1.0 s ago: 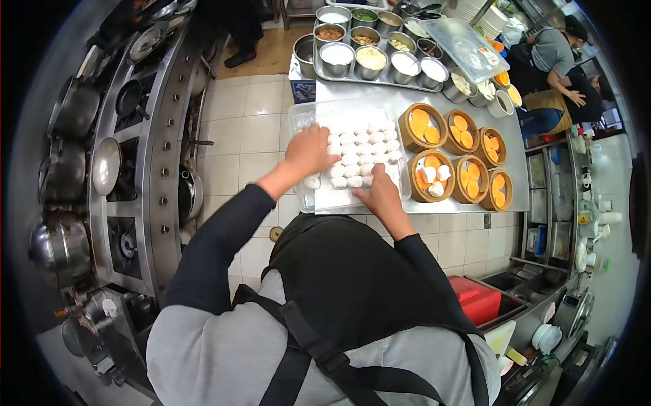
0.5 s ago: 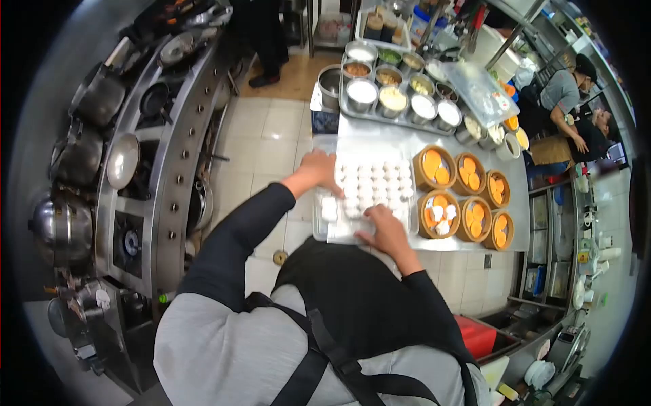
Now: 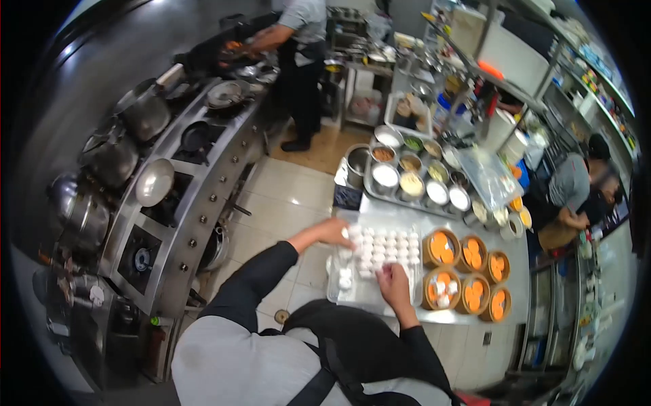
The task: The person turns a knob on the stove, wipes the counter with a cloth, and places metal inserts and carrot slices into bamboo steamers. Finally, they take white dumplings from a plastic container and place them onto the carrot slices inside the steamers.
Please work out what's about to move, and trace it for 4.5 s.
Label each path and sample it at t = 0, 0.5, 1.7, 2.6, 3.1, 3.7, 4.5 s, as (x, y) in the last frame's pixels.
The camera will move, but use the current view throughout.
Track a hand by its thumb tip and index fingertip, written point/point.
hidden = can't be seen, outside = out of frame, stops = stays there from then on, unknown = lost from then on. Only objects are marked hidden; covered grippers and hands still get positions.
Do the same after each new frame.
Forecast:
clump of white dumplings: (353, 236) (377, 250) (390, 242) (402, 238) (383, 242) (396, 240) (390, 251)
pair of white dumplings: hidden hidden hidden (412, 244) (445, 292) (452, 242) (452, 242)
left hand: (352, 249)/(348, 233) (384, 260)/(383, 247) (397, 249)/(396, 238) (408, 224)/(407, 234) (381, 250)/(393, 229) (396, 255)/(400, 225) (395, 243)/(390, 246)
right hand: (379, 273)/(385, 269) (394, 242)/(390, 250) (409, 236)/(400, 246) (422, 234)/(411, 237) (453, 281)/(441, 283) (427, 235)/(424, 237) (412, 242)/(406, 243)

